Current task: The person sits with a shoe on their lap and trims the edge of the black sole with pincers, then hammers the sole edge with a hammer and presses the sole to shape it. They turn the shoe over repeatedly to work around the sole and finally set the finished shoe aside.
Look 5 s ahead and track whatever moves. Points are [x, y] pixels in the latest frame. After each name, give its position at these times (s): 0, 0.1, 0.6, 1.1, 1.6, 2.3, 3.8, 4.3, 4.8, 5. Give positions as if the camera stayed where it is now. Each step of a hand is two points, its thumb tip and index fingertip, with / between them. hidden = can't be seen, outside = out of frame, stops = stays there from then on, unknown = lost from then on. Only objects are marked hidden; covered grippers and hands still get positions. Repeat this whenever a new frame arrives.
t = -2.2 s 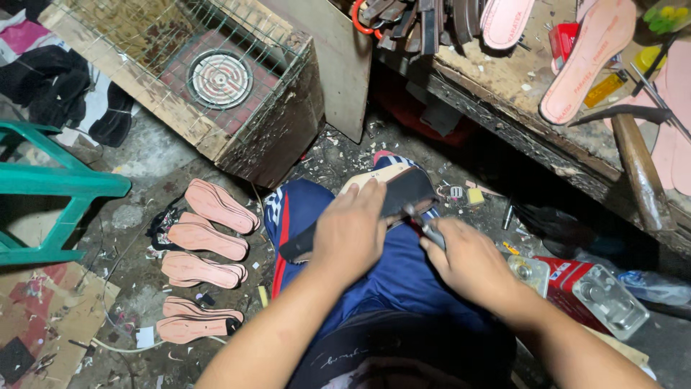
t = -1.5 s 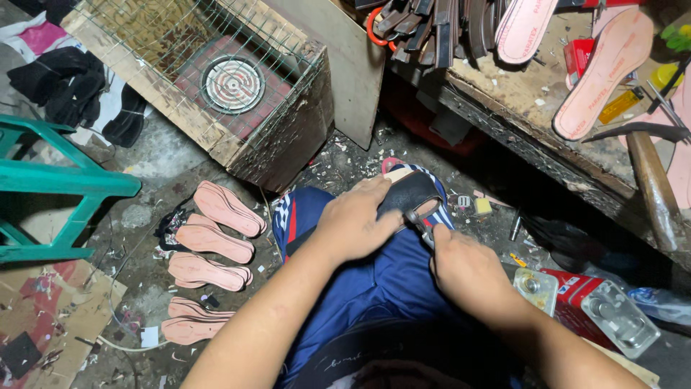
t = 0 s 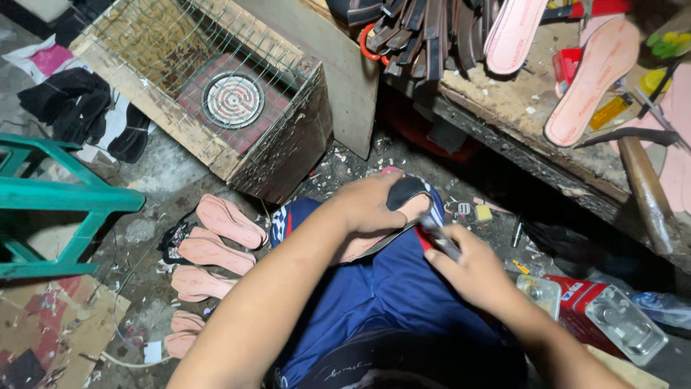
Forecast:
black shoe on a wooden last: [383, 221] [381, 222] [348, 219] [347, 225] [347, 217] [355, 210] [365, 213] [360, 219] stops
metal pincers with grey handles: [441, 240] [472, 255] [395, 264] [363, 268] [362, 250] [362, 257] [377, 252] [403, 242] [394, 246] [397, 246]
left hand: [403, 222]/[403, 172] [408, 207]/[411, 148] [316, 243]/[281, 212] [318, 268]/[319, 236] [319, 252]/[313, 221] [332, 243]/[318, 204] [351, 236]/[341, 198] [355, 248]/[345, 207] stops
right hand: [432, 254]/[436, 239] [446, 254]/[444, 247] [392, 284]/[376, 263] [360, 292]/[354, 257] [355, 258]/[361, 239] [364, 276]/[373, 258] [375, 276]/[379, 260] [402, 267]/[385, 241] [396, 264]/[389, 246] [394, 259]/[396, 235]

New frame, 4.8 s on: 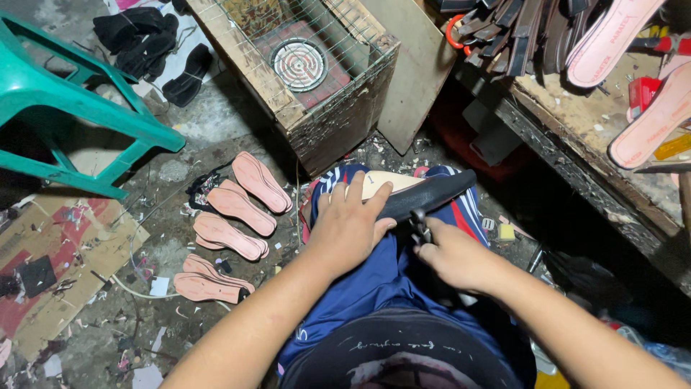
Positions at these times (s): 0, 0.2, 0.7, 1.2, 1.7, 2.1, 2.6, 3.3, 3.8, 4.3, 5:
black shoe on a wooden last: [399, 198] [401, 200] [402, 196] [411, 196] [409, 195] [409, 194] [414, 196] [418, 196] [421, 197] [408, 212] [410, 208]
metal pincers with grey handles: [424, 236] [427, 235] [420, 225] [438, 254] [440, 216] [438, 249] [438, 231] [451, 225] [465, 298] stops
hammer with wooden handle: [686, 200] [686, 200] [686, 200] [686, 200] [686, 200] [686, 200] [686, 200] [686, 200] [686, 200] outside [452, 215]
left hand: [390, 225]/[388, 185] [390, 223]/[388, 184] [395, 215]/[388, 180] [408, 217]/[405, 177] [408, 211]/[401, 176] [406, 214]/[403, 175] [414, 205]/[408, 178] [428, 204]/[415, 180] [432, 207]/[411, 187] [377, 232]/[387, 194] [386, 223]/[396, 196]
right hand: [424, 252]/[419, 234] [423, 246]/[430, 224] [427, 255]/[438, 238] [428, 252]/[412, 240] [434, 231]/[444, 215] [425, 242]/[412, 234] [435, 247]/[429, 229] [446, 245]/[451, 220] [573, 239]/[601, 222] [637, 237]/[639, 235] [433, 239]/[441, 216]

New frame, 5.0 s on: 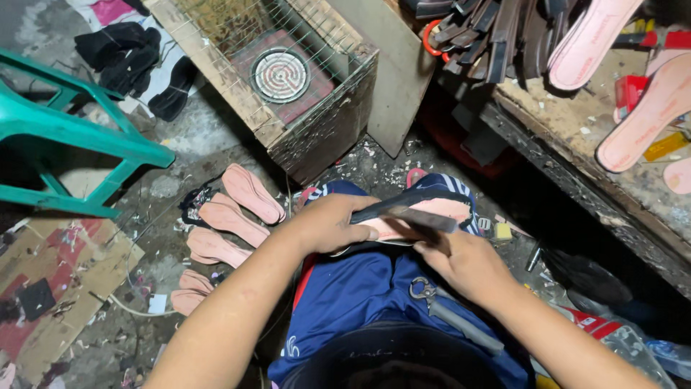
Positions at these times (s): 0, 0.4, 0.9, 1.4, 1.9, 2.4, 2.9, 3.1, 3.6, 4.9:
black shoe on a wooden last: [397, 219] [399, 217] [426, 223] [368, 216] [371, 223] [381, 220] [370, 212] [365, 199] [371, 209] [376, 222]
metal pincers with grey handles: [451, 313] [451, 313] [451, 313] [451, 313] [457, 297] [399, 280] [380, 254] [377, 233] [385, 252] [383, 267]
hammer with wooden handle: [434, 233] [437, 243] outside [677, 194] stops
left hand: [373, 237]/[383, 207] [373, 236]/[379, 204] [433, 240]/[435, 203] [335, 214]/[312, 184] [352, 219]/[353, 202] [356, 259]/[352, 214] [356, 252]/[351, 214] [352, 235]/[348, 200] [364, 250]/[366, 212] [355, 260]/[361, 222]
right hand: [423, 250]/[431, 225] [420, 256]/[430, 232] [657, 236]/outside [574, 233]/[592, 215] [435, 300]/[433, 269] [398, 280]/[389, 275] [370, 258]/[381, 237] [369, 242]/[375, 225] [396, 264]/[399, 227] [395, 277]/[405, 266]

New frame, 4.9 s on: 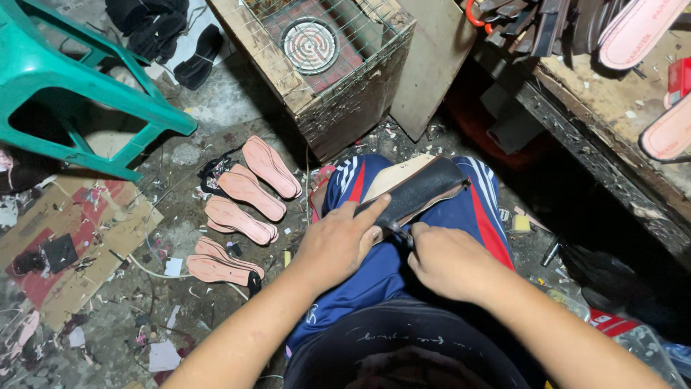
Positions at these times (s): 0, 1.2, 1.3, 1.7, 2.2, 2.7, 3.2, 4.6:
black shoe on a wooden last: [399, 197] [403, 198] [404, 198] [404, 194] [408, 192] [411, 191] [412, 187] [402, 208]
metal pincers with grey handles: [406, 240] [413, 239] [414, 241] [417, 229] [418, 227] [423, 223] [432, 219] [455, 289]
left hand: [376, 234]/[384, 196] [386, 230]/[401, 202] [385, 229]/[400, 202] [394, 219]/[404, 186] [398, 217]/[406, 182] [405, 213]/[404, 173] [411, 203]/[394, 173] [362, 224]/[364, 212]
right hand: [414, 254]/[424, 245] [415, 261]/[430, 251] [417, 264]/[431, 254] [436, 250]/[438, 232] [435, 248]/[436, 234] [442, 238]/[445, 232] [445, 237]/[450, 225] [611, 232]/[646, 215]

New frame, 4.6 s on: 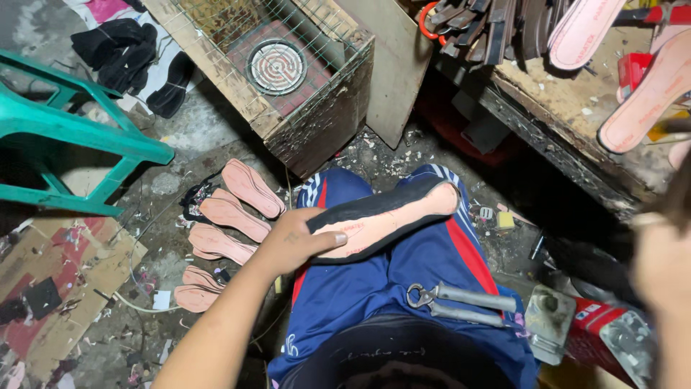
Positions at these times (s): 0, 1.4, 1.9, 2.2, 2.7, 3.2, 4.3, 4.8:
black shoe on a wooden last: [380, 220] [384, 218] [394, 209] [374, 190] [376, 204] [379, 204] [375, 206] [361, 193]
hammer with wooden handle: [679, 197] [448, 220] [389, 234] [415, 208] [392, 207] [372, 220] [438, 199] [544, 169]
left hand: [341, 241]/[343, 227] [353, 236]/[354, 228] [357, 235]/[348, 219] [336, 218]/[327, 183] [344, 245]/[328, 215] [342, 257]/[332, 227] [342, 250]/[331, 223] [330, 243]/[311, 219]
right hand: [586, 224]/[617, 203] [414, 248]/[427, 229] [401, 258]/[416, 235] [427, 237]/[431, 193] [421, 247]/[420, 200] [410, 261]/[396, 207] [447, 235]/[449, 192] [546, 206]/[564, 166]

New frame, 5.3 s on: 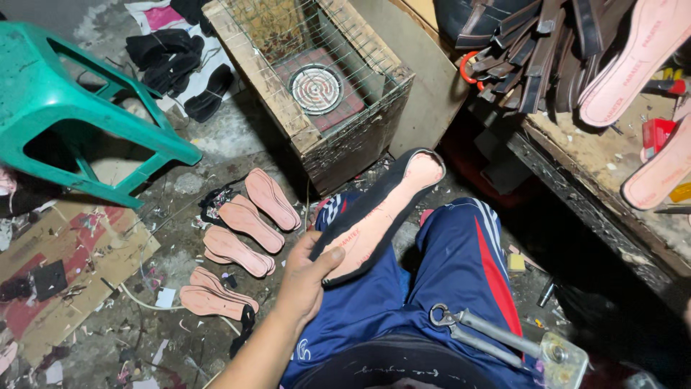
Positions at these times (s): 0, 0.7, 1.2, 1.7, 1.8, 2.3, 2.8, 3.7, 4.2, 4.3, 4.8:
black shoe on a wooden last: [378, 218] [401, 258] [373, 249] [408, 319] [411, 313] [412, 286] [404, 262] [391, 297] [393, 291] [391, 286] [373, 256]
metal pincers with grey handles: [480, 335] [485, 347] [487, 355] [492, 363] [493, 365] [493, 365] [493, 365] hidden hidden hidden hidden
left hand: [339, 252]/[335, 241] [370, 242]/[409, 244] [345, 211]/[392, 220] [431, 262]/[456, 279] [432, 263]/[454, 281] [422, 317]/[436, 289] [386, 264]/[406, 250] [376, 278]/[382, 222] [417, 327]/[388, 271] [413, 307]/[387, 264] [352, 151]/[378, 177]

